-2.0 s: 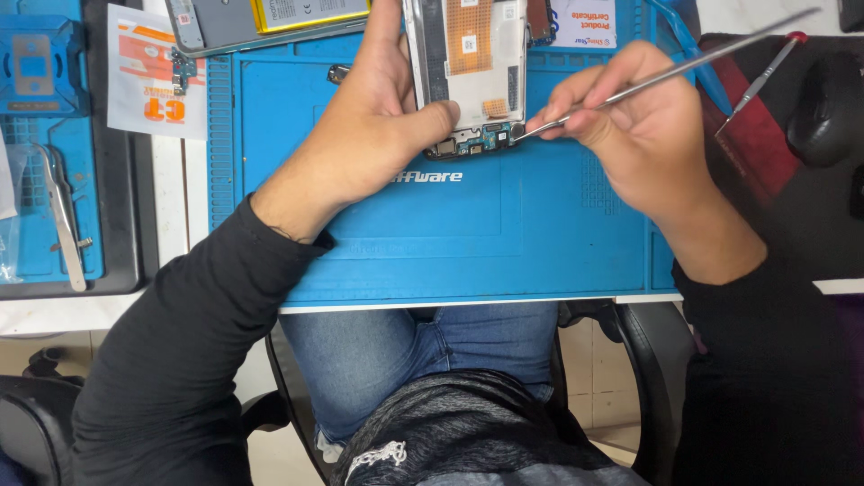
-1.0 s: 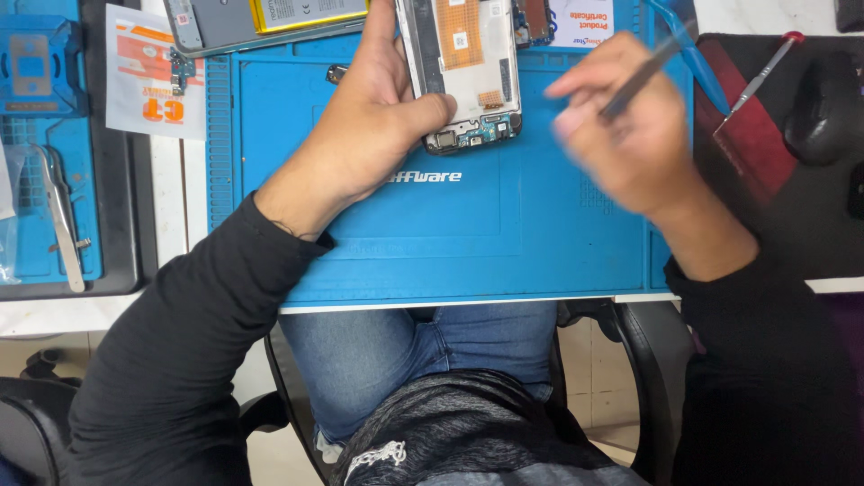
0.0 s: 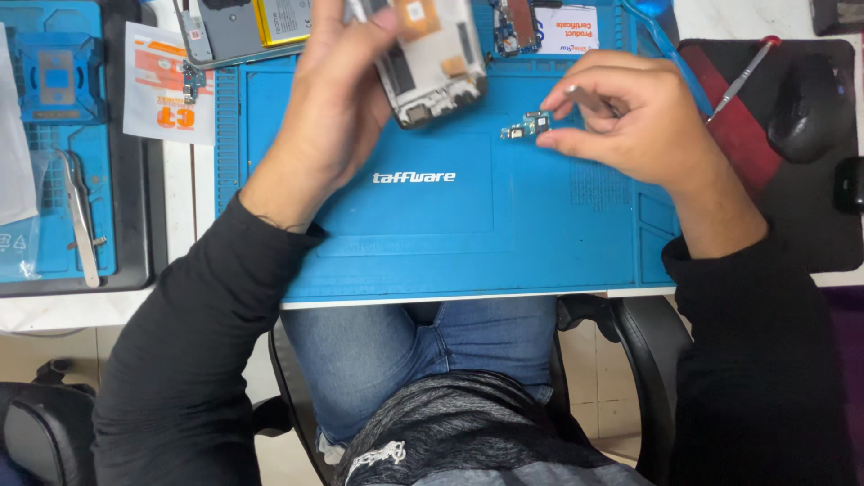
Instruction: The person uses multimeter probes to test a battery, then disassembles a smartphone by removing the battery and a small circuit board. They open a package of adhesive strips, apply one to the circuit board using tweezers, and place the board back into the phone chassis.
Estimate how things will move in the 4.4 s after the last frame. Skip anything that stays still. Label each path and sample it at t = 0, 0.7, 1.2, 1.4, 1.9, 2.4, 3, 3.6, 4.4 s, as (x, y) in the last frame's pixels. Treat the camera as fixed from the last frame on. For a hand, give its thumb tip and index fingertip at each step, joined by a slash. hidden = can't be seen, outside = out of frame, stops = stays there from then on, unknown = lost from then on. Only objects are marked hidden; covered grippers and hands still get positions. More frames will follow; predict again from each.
smartphone chassis: (421, 38) (376, 124) (372, 148) (374, 148) (376, 148) (376, 148) (374, 119) (346, 108) (346, 108)
metal pry tool: (589, 100) (597, 79) (584, 81) (581, 81) (586, 79) (587, 79) (584, 91) (564, 138) (625, 69)
small teal circuit board: (527, 127) (538, 103) (533, 107) (532, 107) (535, 103) (536, 102) (527, 95) (507, 126) (502, 138)
small black speaker module: (342, 85) (342, 85) (342, 85) (342, 85) (352, 89) (390, 61) (382, 56) stops
left hand: (385, 32)/outside (358, 153)/(306, 92) (331, 209)/(306, 104) (324, 209)/(306, 107) (346, 91)/(346, 76) (371, 64)/(380, 54) (379, 163)/(408, 82) (486, 151)/(482, 119) (482, 158)/(481, 134)
right hand: (549, 141)/(555, 109) (552, 121)/(562, 86) (547, 130)/(556, 90) (547, 127)/(555, 89) (549, 122)/(562, 84) (550, 121)/(561, 83) (542, 112)/(554, 79) (519, 149)/(531, 113) (640, 85)/(633, 58)

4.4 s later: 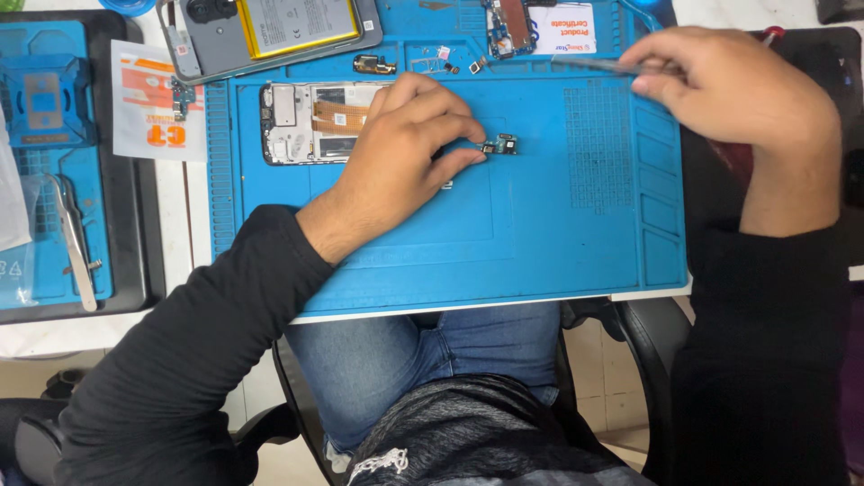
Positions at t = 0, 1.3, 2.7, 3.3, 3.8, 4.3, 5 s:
metal pry tool: (624, 66) (645, 92) stops
small teal circuit board: (498, 144) (503, 116) stops
white and orange packet: (157, 101) (157, 101) (390, 71) (481, 114) (492, 142) (468, 146) (435, 161)
small teal circuit board: (182, 97) (182, 97) (397, 79) (500, 122) hidden hidden hidden
left hand: (479, 165)/(477, 141) (109, 85)/(52, 62) (361, 34)/(342, 14) (459, 117)/(457, 80) (457, 126)/(468, 71) (472, 144)/(471, 109) (445, 142)/(443, 136)
right hand: (640, 83)/(631, 55) (518, 138)/(515, 107) (540, 94)/(534, 51) (542, 95)/(534, 66) (538, 123)/(535, 127) (504, 130)/(499, 92) outside

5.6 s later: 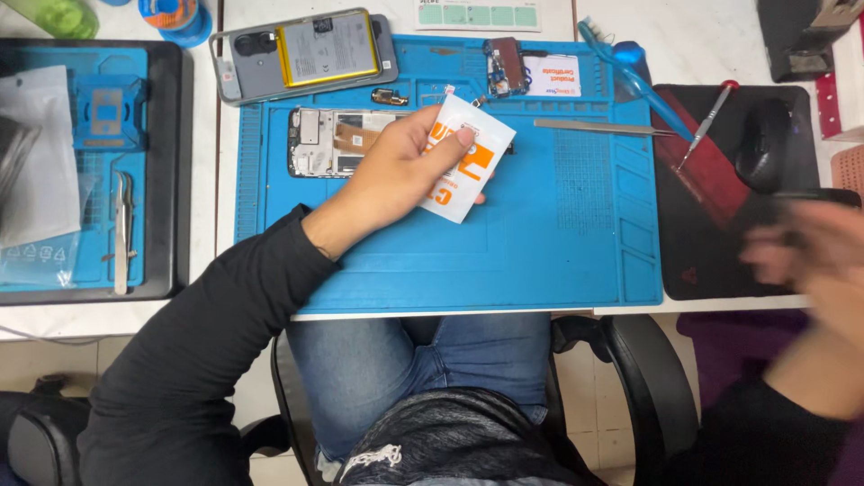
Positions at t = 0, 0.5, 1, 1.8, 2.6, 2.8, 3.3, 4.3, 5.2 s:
white and orange packet: (464, 159) (465, 164) (475, 172) (477, 183) (487, 220) (478, 205) (467, 179) (464, 174) (444, 181)
black-handled scissors: (790, 232) (585, 212) (579, 210) (570, 209) (550, 206) (579, 195) (610, 193) hidden (634, 219)
thin white packet strip: hidden hidden hidden hidden (498, 152) (535, 143) (570, 163) (528, 154) (484, 164)
left hand: (467, 134)/(482, 134) (474, 156)/(479, 151) (482, 163)/(486, 156) (486, 168)/(494, 159) (507, 207)/(512, 204) (495, 195)/(500, 192) (477, 166)/(473, 168) (481, 169)/(483, 163) (455, 174)/(458, 177)
right hand: (751, 243)/(756, 202) (588, 244)/(578, 201) (585, 243)/(574, 196) (572, 236)/(561, 195) (557, 229)/(544, 192) (581, 225)/(572, 183) (631, 224)/(620, 194) (549, 159)/(553, 149) (633, 255)/(653, 210)

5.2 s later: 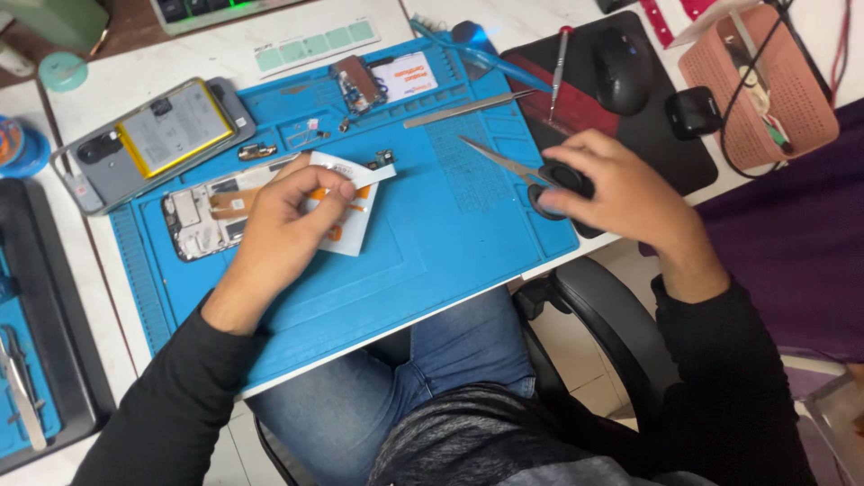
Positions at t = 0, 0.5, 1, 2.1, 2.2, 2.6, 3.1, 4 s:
white and orange packet: (340, 205) (346, 202) (364, 198) (375, 179) (374, 181) (372, 187) (364, 171) (337, 171)
black-handled scissors: (533, 174) (746, 164) hidden hidden hidden hidden hidden hidden
thin white packet strip: (374, 175) (379, 172) (404, 174) hidden hidden hidden hidden hidden
left hand: (348, 195)/(353, 196) (351, 188)/(357, 193) (377, 189)/(377, 194) (170, 311)/(170, 329) (174, 288)/(170, 307) (179, 254)/(167, 269) (249, 351)/(237, 351) (328, 174)/(322, 152)
right hand: (544, 206)/(546, 159) (688, 186)/(711, 149) (554, 127)/(548, 78) (387, 157)/(370, 135) (389, 159)/(372, 138) (388, 167)/(371, 149) (381, 153)/(366, 131) (387, 161)/(354, 114)

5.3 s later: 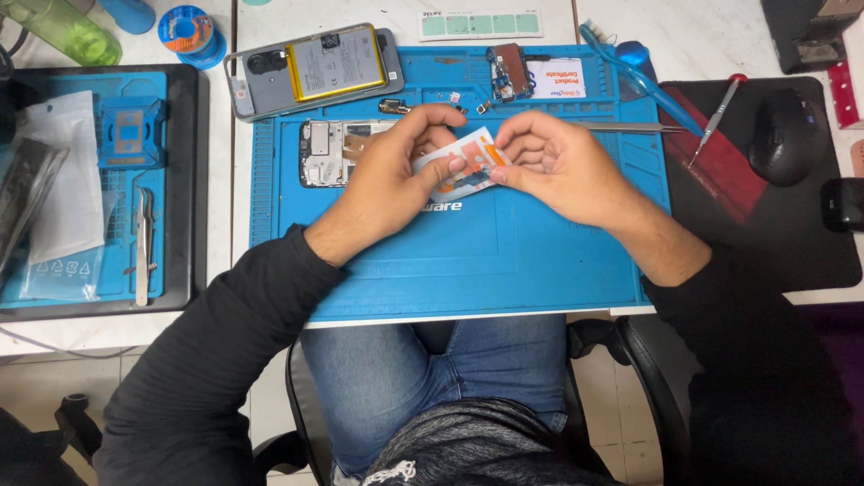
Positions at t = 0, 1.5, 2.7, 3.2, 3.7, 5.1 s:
white and orange packet: (460, 166) (287, 157) (235, 155) stops
small teal circuit board: (466, 173) (504, 158) (504, 172) (510, 167) (497, 163) (500, 171)
left hand: (461, 162)/(464, 123) (260, 135)/(266, 122) (209, 153)/(183, 110) (366, 137)/(368, 97) (480, 179)/(477, 157) (479, 185)/(477, 171)
right hand: (499, 175)/(496, 151) (523, 173)/(509, 150) (517, 188)/(506, 166) (524, 176)/(510, 158) (517, 179)/(509, 152) (521, 174)/(524, 170)

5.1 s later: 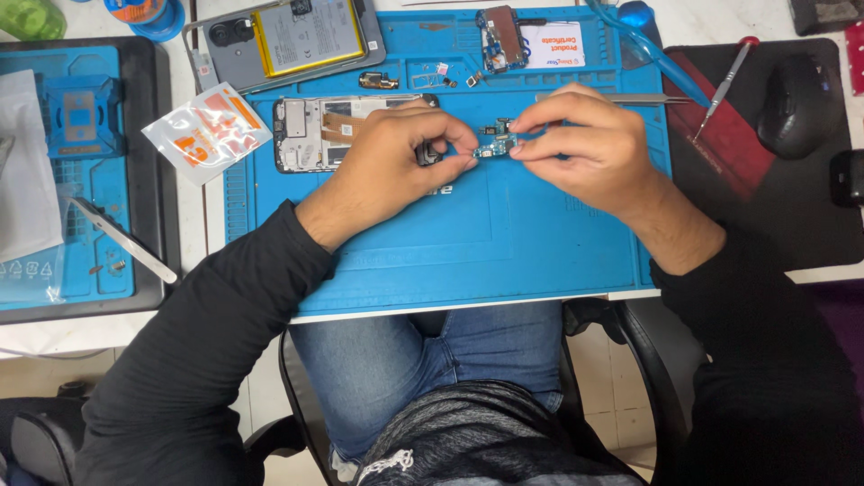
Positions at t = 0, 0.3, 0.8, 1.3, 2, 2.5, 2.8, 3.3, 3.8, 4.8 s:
small teal circuit board: (494, 149) (490, 147) (489, 142) (490, 139) (489, 137) (486, 136) (463, 112) (459, 125) (460, 134) (469, 132)
left hand: (472, 165)/(470, 149) (470, 161)/(468, 147) (469, 156)/(465, 144) (459, 135)/(461, 144) (470, 154)/(467, 141) (468, 145)/(465, 128) (449, 118)/(441, 117) (442, 112)/(439, 110) (443, 119)/(454, 106) (463, 134)/(469, 119)
right hand: (516, 151)/(520, 147) (517, 145)/(515, 138) (510, 147)/(511, 129) unknown

